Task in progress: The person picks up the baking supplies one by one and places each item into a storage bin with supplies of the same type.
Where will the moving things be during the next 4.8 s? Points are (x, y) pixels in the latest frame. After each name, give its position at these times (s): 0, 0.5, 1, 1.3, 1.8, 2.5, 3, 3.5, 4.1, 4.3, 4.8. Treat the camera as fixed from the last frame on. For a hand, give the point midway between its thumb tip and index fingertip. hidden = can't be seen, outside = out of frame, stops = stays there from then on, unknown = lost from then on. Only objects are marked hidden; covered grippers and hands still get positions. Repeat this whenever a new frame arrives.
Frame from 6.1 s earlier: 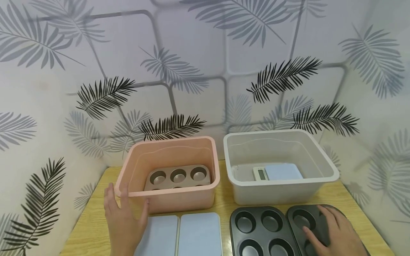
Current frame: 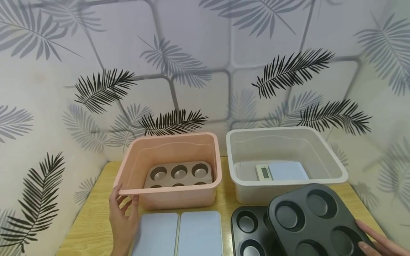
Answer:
dark gray six-cup muffin tin: hidden (312, 231) (305, 217) (296, 208) (285, 199) (266, 190) (243, 178) (220, 163) (200, 148) (193, 141) (181, 141)

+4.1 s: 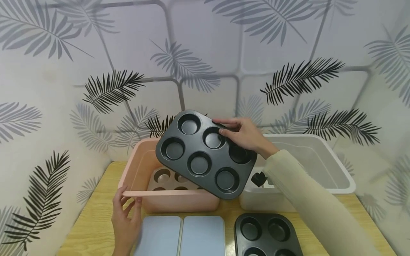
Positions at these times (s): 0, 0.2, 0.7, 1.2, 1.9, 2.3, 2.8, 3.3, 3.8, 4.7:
dark gray six-cup muffin tin: (207, 151) (200, 145) (187, 144) (181, 158) (179, 169) (182, 182) stops
right hand: (216, 126) (210, 121) (197, 120) (186, 133) (180, 143) (181, 148) (188, 146) (198, 147) (205, 150) (234, 162)

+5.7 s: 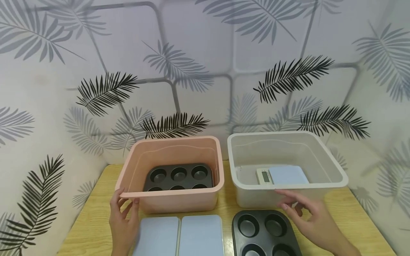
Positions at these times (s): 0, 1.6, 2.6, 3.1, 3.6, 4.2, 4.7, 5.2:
right hand: (274, 194) (282, 223) unknown

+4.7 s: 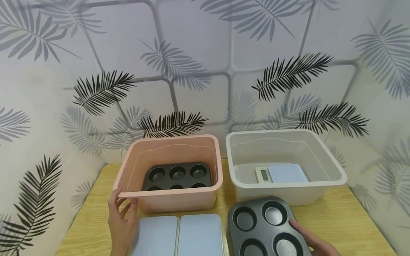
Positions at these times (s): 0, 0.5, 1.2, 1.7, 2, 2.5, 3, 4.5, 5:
dark gray six-cup muffin tin: (268, 240) (267, 240) (258, 241) (248, 226) (242, 195) (223, 170) (217, 154) (179, 155) (177, 172)
right hand: (292, 226) (293, 221) (281, 221) (271, 202) (268, 177) (247, 147) (234, 129) (185, 131) (180, 134)

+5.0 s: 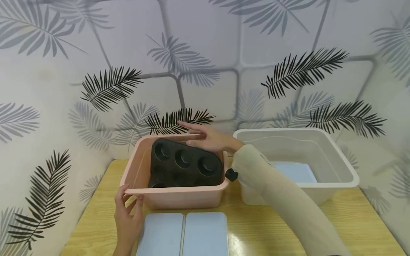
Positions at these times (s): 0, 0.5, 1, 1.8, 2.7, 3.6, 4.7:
dark gray six-cup muffin tin: (183, 170) (184, 179) stops
left hand: (142, 184) (142, 184) (142, 184) (143, 184) (146, 198) (152, 221) (151, 221)
right hand: (187, 132) (205, 133) (219, 142) (240, 168) (292, 169) (328, 172) (336, 173)

